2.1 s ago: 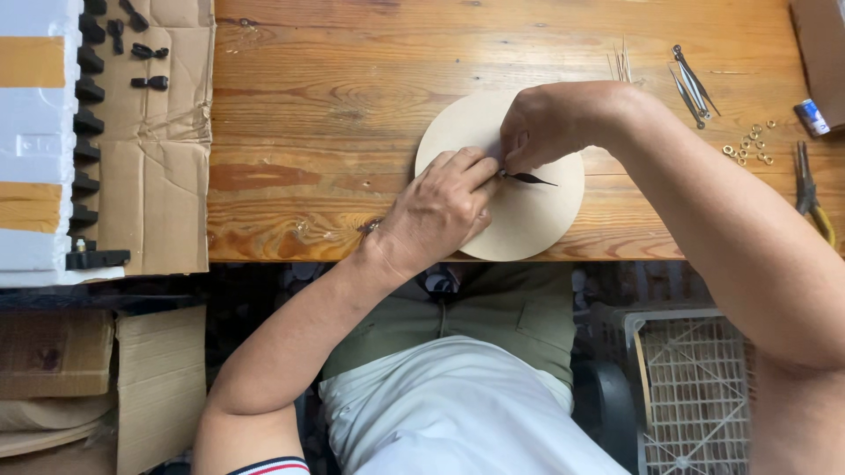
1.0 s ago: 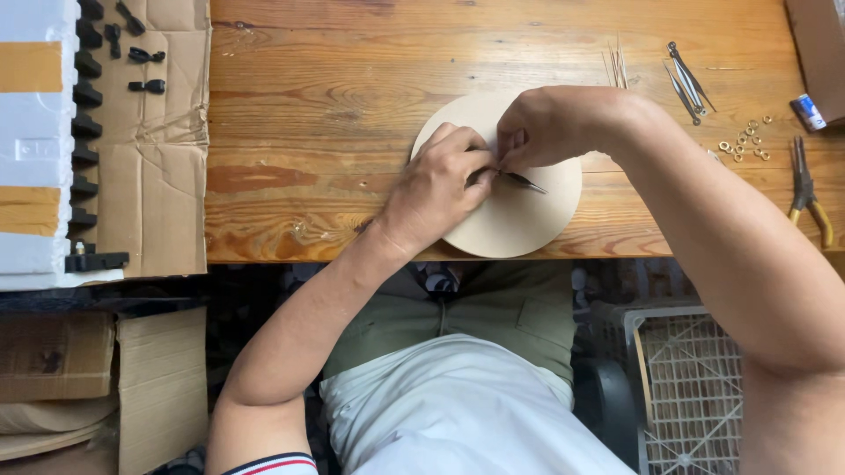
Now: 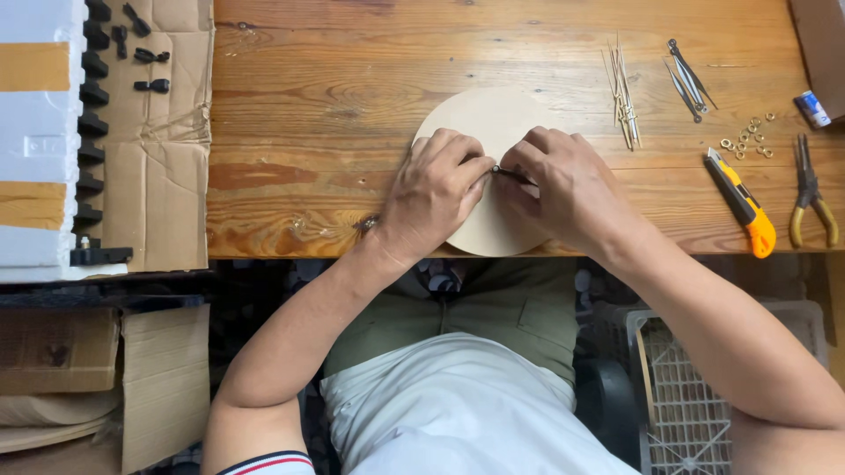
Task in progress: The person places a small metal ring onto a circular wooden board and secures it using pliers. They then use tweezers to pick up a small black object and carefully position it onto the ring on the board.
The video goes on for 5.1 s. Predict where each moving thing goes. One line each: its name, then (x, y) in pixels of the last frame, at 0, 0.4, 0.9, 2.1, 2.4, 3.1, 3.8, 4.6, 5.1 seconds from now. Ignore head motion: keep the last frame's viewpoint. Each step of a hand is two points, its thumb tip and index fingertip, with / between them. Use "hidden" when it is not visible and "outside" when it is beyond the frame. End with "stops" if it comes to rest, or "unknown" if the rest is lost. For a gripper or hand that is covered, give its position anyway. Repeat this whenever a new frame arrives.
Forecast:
black clock hand: (515, 175) (514, 170) (503, 167) (502, 165) (501, 165) (521, 168) stops
left hand: (484, 175)/(489, 171) (489, 174)/(489, 171) (481, 177)/(481, 177) (467, 175)/(472, 183) (469, 174)/(473, 184) (467, 172)/(468, 191) (460, 175)/(466, 196) (468, 169)/(475, 186) (470, 173)/(477, 186)
right hand: (505, 181)/(509, 169) (507, 179)/(509, 167) (507, 173)/(509, 167) (511, 163)/(513, 160) stops

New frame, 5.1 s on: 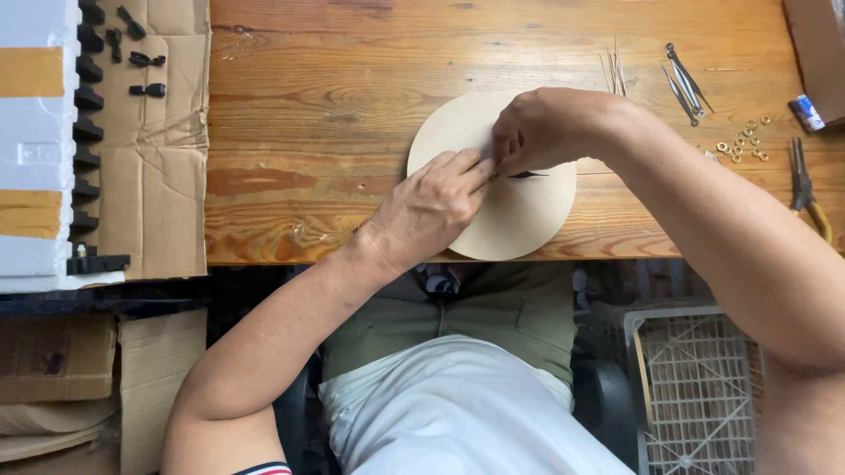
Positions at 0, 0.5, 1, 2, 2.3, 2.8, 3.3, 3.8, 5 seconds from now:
black clock hand: (522, 174) (524, 174) (524, 175) (523, 174) (522, 174) (513, 183) (495, 193) stops
left hand: (470, 179)/(477, 192) (467, 177)/(474, 195) (466, 178)/(472, 197) (466, 183)/(476, 196) (460, 177)/(472, 193) (460, 175)/(469, 193) (475, 190)/(484, 171) stops
right hand: (508, 170)/(509, 170) (514, 170)/(507, 172) (514, 172)/(505, 171) (514, 169)/(506, 171) (511, 169)/(503, 171) (510, 168)/(510, 173) (496, 176)/(498, 181) stops

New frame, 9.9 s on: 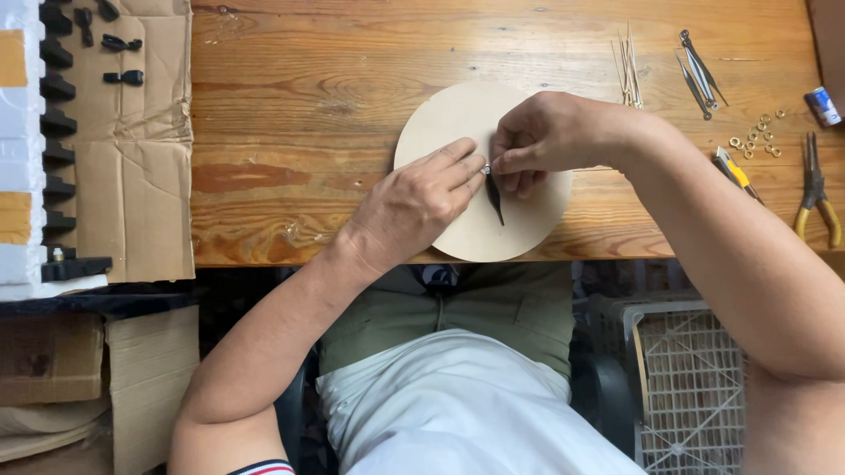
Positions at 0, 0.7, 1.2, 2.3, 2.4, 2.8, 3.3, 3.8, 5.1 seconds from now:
black clock hand: (494, 195) (493, 194) (493, 194) (483, 195) (483, 195) (478, 196) stops
left hand: (473, 178)/(484, 168) (472, 182)/(482, 168) (472, 181)/(480, 170) (469, 181)/(477, 172) (470, 175)/(472, 163) (480, 168)/(491, 111) (477, 165)/(492, 130) (477, 166)/(492, 120) (481, 160)/(493, 121)

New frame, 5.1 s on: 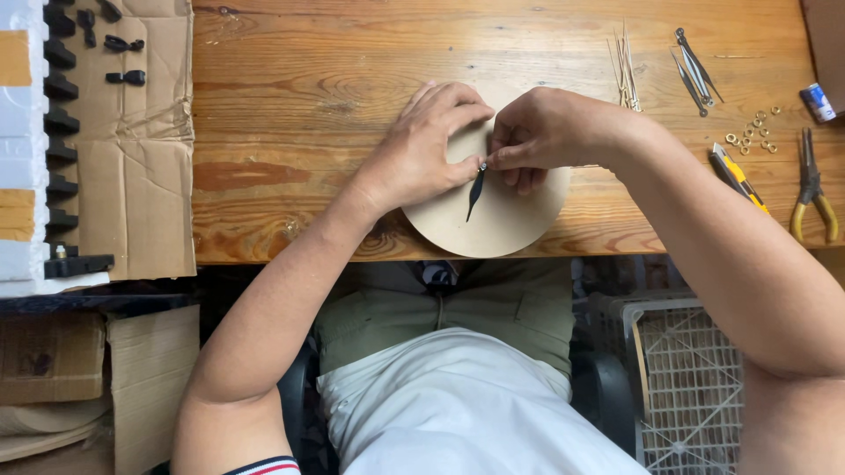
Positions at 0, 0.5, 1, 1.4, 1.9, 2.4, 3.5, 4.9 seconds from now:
round wooden board: (481, 169) (481, 169) (482, 169) (482, 168) (490, 170) (506, 174) (526, 193) (506, 191)
black clock hand: (475, 191) (476, 192) (477, 192) (481, 192) (512, 192) (512, 192) (512, 192) (527, 212)
left hand: (480, 157)/(491, 118) (482, 162)/(493, 114) (475, 166)/(492, 115) (480, 167)/(490, 114) (480, 208)/(477, 135) (471, 230)/(465, 156) (529, 252)/(495, 186) (501, 199)/(469, 117)
right hand: (488, 165)/(504, 174) (492, 164)/(503, 174) (495, 169)/(503, 172) (494, 169)/(502, 171) (520, 164)/(522, 151) (562, 164)/(553, 133) (572, 157)/(564, 132) (522, 192)/(530, 193)

